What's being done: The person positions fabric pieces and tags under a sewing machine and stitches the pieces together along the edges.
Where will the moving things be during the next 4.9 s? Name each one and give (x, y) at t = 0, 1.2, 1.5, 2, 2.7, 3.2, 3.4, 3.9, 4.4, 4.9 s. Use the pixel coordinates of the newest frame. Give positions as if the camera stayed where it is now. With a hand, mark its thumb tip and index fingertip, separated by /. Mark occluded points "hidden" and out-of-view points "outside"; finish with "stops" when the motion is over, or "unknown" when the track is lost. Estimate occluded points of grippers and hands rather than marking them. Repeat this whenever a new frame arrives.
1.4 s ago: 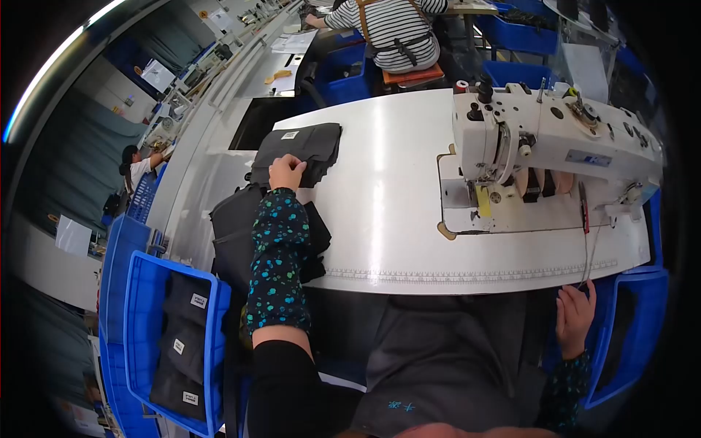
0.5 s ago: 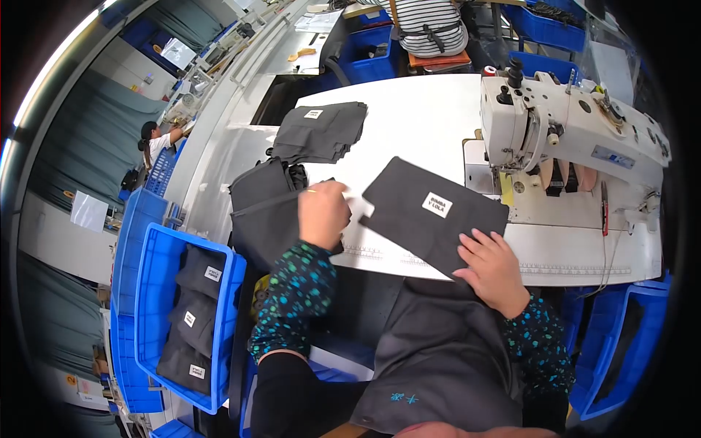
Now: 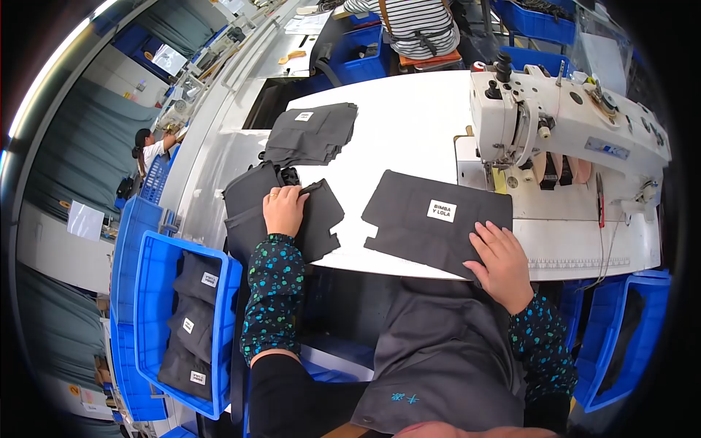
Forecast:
dark gray fabric panel with white logo label: (438, 222) (454, 220) (454, 220) (454, 220) (454, 220) (454, 220) (454, 220) (454, 220) (454, 220) (486, 218)
plain dark gray fabric panel: (296, 224) (391, 279) hidden hidden hidden hidden hidden (578, 281) (588, 226) (625, 243)
left hand: (304, 193)/(300, 189) (296, 253)/(313, 232) (459, 266)/(453, 258) (468, 261)/(465, 255) (474, 281)/(476, 268) (439, 264)/(445, 267) (451, 275)/(452, 273) (451, 243)/(456, 242) (489, 196)/(485, 189) (476, 231)/(471, 216)
right hand: (470, 264)/(476, 237) (469, 268)/(477, 240) (485, 307)/(488, 290) (499, 306)/(503, 290) (498, 304)/(489, 296) (496, 307)/(495, 308) (496, 301)/(494, 300) (480, 294)/(487, 294) (513, 228)/(520, 230) (529, 226)/(532, 227)

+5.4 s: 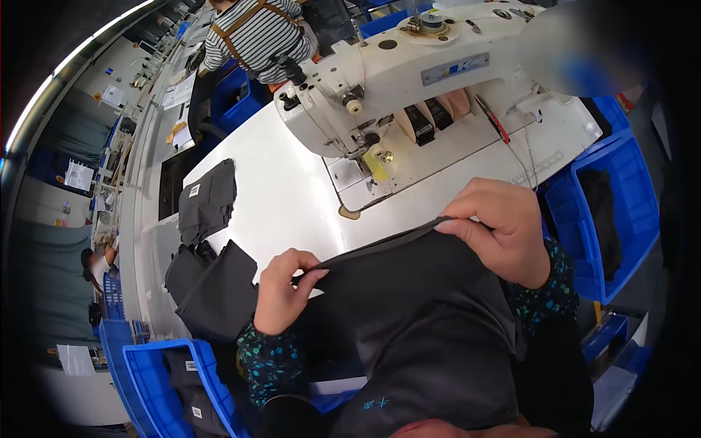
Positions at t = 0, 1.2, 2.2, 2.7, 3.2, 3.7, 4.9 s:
plain dark gray fabric panel: (389, 290) (339, 234) (339, 231) (328, 222) stops
left hand: (322, 273)/(312, 266) (357, 189)/(355, 185) (353, 186)/(351, 185) (360, 183)/(354, 177) (356, 181)/(353, 176) (354, 176)/(350, 177) (356, 169)/(347, 167)
right hand: (443, 228)/(450, 217) (368, 193)/(384, 187) (368, 196)/(387, 195) (372, 236)/(383, 228) (383, 202)/(382, 198) (384, 200)/(381, 196) (384, 191)/(383, 185)

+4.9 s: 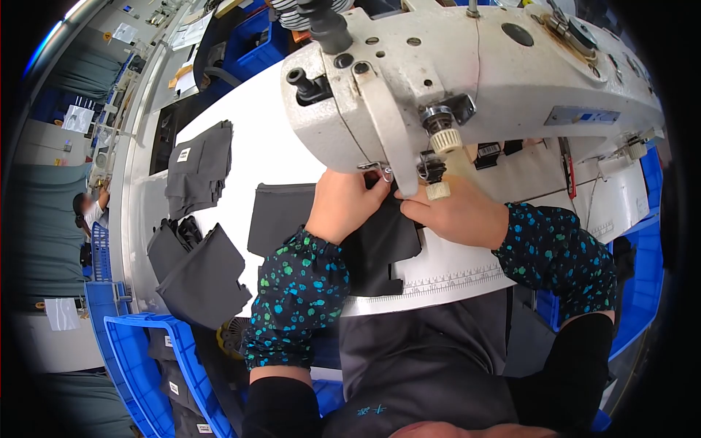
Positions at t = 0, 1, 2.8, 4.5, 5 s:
plain dark gray fabric panel: (345, 243) (349, 238) (314, 228) hidden hidden
left hand: (389, 177)/(377, 168) (390, 170)/(377, 157) (389, 213)/(401, 193) unknown
right hand: (420, 217)/(421, 210) (420, 218)/(422, 213) (415, 239)/(423, 233) unknown

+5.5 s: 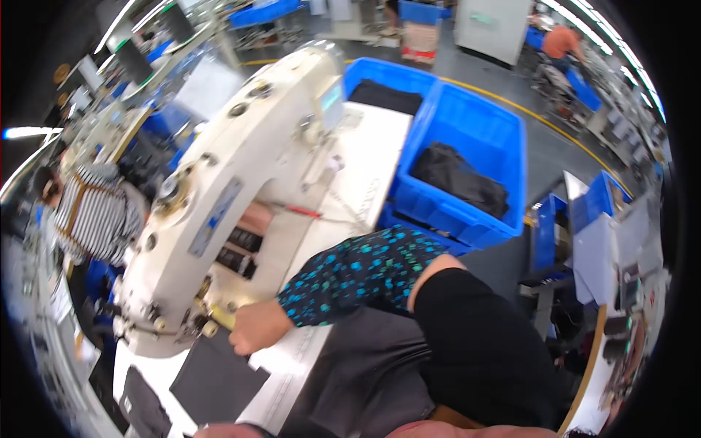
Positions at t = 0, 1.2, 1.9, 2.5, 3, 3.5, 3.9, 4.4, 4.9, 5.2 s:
black printed tag with barcode: (235, 263) (239, 267) (238, 353) (238, 350) (240, 357) (217, 346) (227, 343) (226, 346) stops
small black printed tag: (245, 240) (245, 240) (245, 240) (250, 243) (237, 334) (217, 345) (227, 342) (227, 347) (222, 350) (249, 368)
left hand: outside/(249, 434) (238, 347)/(232, 344) (239, 342)/(246, 341) (234, 342)/(242, 340) (239, 347)/(245, 340) (225, 355)/(209, 343) (229, 354)/(223, 350) (229, 350)/(222, 347) (216, 354)/(211, 353) (246, 366)/(242, 365)
right hand: (251, 349)/(252, 343) (255, 267)/(251, 265) (264, 337)/(263, 334) (263, 241)/(260, 242) (267, 348)/(257, 348) (236, 348)/(232, 335) (242, 334)/(238, 325) (242, 335)/(241, 328) (254, 348)/(249, 341) (247, 343)/(243, 341)

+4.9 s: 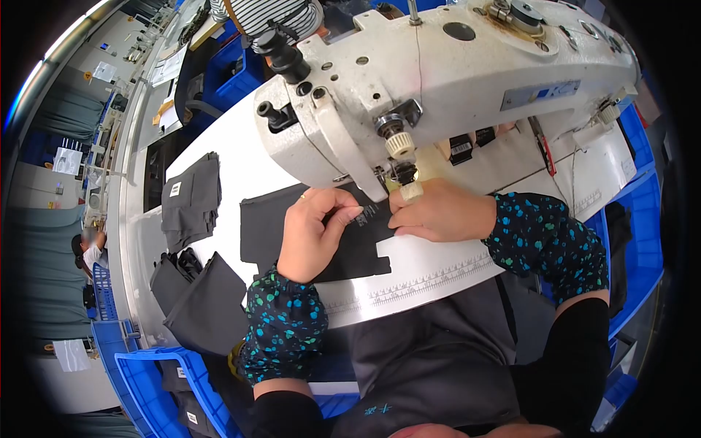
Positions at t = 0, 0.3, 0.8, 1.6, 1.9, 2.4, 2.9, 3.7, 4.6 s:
black printed tag with barcode: (375, 219) (367, 214) (371, 215) hidden hidden hidden (365, 209) (348, 210) hidden
small black printed tag: (367, 214) (392, 261) (374, 215) hidden hidden hidden (368, 206) (365, 205) hidden
left hand: (355, 212)/(350, 208) (387, 256)/(385, 252) (362, 207)/(358, 203) (363, 195)/(361, 193) (369, 192)/(349, 199) (367, 191)/(350, 194) (358, 192)/(348, 184) (312, 197)/(324, 180) (363, 227)/(375, 199)
right hand: (402, 238)/(401, 225) (397, 226)/(394, 219) (402, 254)/(403, 233) (405, 258)/(405, 235) (404, 258)/(404, 235) (401, 234)/(396, 218) (402, 223)/(394, 209) (401, 222)/(393, 207) (404, 223)/(408, 214)

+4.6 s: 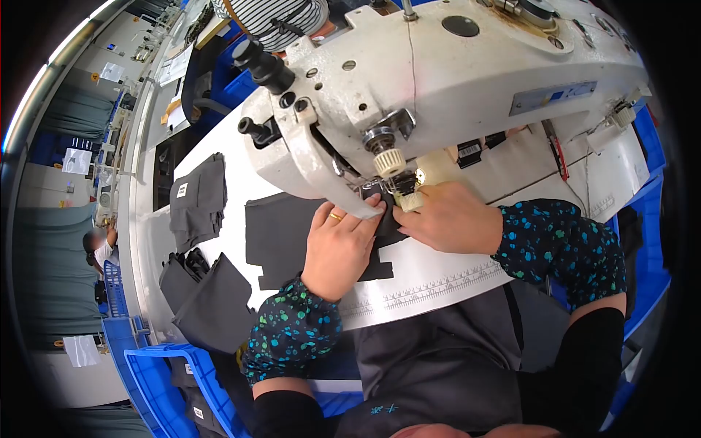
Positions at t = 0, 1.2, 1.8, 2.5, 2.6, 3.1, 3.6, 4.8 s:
plain dark gray fabric panel: (312, 239) (311, 233) (305, 223) (300, 216) (298, 207) (296, 200) (295, 222) (356, 283)
left hand: (367, 232)/(378, 204) (377, 232)/(386, 209) (373, 223)/(381, 212) (359, 233)/(380, 205) (358, 222)/(376, 199) (354, 214)/(367, 187) (369, 221)/(355, 187) (366, 227)/(352, 213)
right hand: (408, 228)/(413, 219) (408, 245)/(413, 236) (410, 229)/(412, 217) (410, 218)/(410, 212) (410, 212)/(417, 208) (415, 213)/(424, 209) (409, 228)/(406, 221) (404, 254)/(403, 249)

